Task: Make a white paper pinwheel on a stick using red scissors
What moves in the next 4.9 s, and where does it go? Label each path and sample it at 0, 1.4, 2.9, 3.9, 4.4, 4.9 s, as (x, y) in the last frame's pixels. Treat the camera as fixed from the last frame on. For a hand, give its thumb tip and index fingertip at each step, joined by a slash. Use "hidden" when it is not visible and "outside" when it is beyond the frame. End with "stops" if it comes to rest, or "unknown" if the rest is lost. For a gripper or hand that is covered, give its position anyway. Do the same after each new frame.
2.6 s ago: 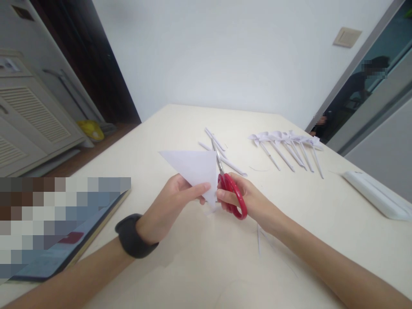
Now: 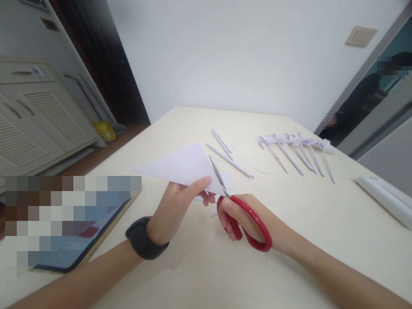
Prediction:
red-handled scissors: (230, 200) (244, 176) (265, 159) (239, 181) (237, 182) (234, 186)
folded white paper sheet: (184, 167) (212, 192) (231, 175) (208, 242) (217, 222) (213, 225)
left hand: (212, 179)/(211, 189) (218, 182)/(222, 177) (228, 202)/(227, 200) (215, 190)/(223, 201) (224, 189)/(224, 182) (224, 189)/(223, 185)
right hand: (221, 205)/(229, 232) (231, 191)/(234, 194) (245, 175)/(248, 168) (228, 211)/(231, 199) (226, 206)/(233, 200) (226, 208)/(234, 203)

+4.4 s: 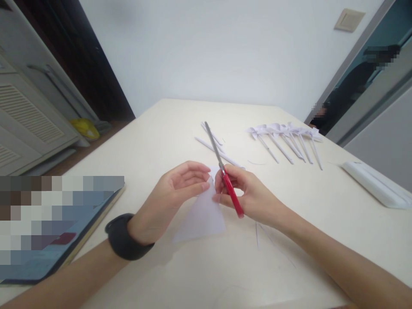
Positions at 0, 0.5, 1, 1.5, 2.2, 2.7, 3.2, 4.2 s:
red-handled scissors: (225, 174) (222, 178) (220, 181) (225, 176) (233, 171) (217, 186) (216, 188) (222, 178)
folded white paper sheet: (204, 216) (201, 220) (201, 221) (201, 213) stops
left hand: (211, 182)/(211, 174) (211, 182)/(210, 178) (211, 182)/(210, 178) (209, 178)/(208, 177) (199, 170)/(196, 163) (196, 169)/(194, 163) (197, 171)/(194, 166) (200, 173)/(197, 167)
right hand: (214, 199)/(221, 192) (214, 202)/(222, 196) (217, 203)/(221, 198) (214, 195)/(222, 195) (231, 181)/(233, 191) (209, 197)/(225, 208) (207, 201)/(224, 212) (209, 201)/(220, 198)

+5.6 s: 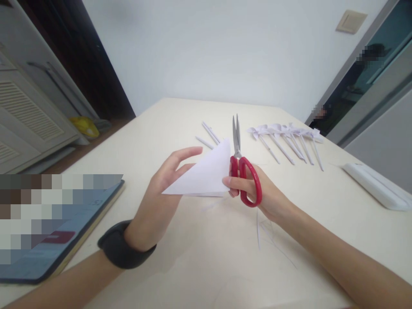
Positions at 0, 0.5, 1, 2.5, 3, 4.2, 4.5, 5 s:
red-handled scissors: (239, 160) (241, 158) (240, 168) (249, 193) stops
folded white paper sheet: (207, 175) (215, 175) (219, 179) (221, 181) (225, 184) (218, 183) (222, 184) (217, 183)
left hand: (204, 172)/(209, 157) (208, 182)/(215, 170) (212, 180)/(220, 173) (230, 200)/(229, 182) (222, 185)/(229, 190) (222, 189)/(230, 199) (224, 187)/(231, 190) (212, 179)/(222, 172)
right hand: (226, 182)/(233, 186) (232, 175)/(235, 177) (246, 176)/(243, 174) (233, 177)/(222, 170) (230, 180)/(223, 170) (224, 182)/(222, 176) (226, 178)/(226, 175) (228, 178)/(222, 173)

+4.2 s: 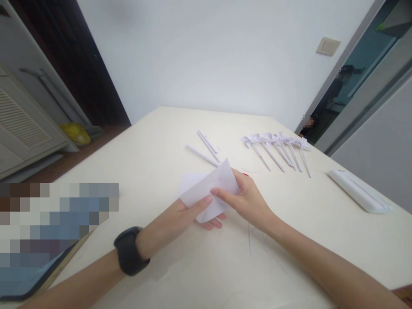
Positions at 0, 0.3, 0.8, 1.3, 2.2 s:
folded white paper sheet: (211, 191) (215, 192) (210, 191) (200, 189) (205, 192)
left hand: (214, 197)/(222, 206) (216, 195)/(223, 198) (205, 187)/(215, 181) (206, 191)/(217, 179) (211, 202)/(217, 189)
right hand: (216, 190)/(215, 184) (218, 186)/(219, 183) (221, 186)/(214, 181) (226, 186)/(202, 178) (217, 203)/(206, 181)

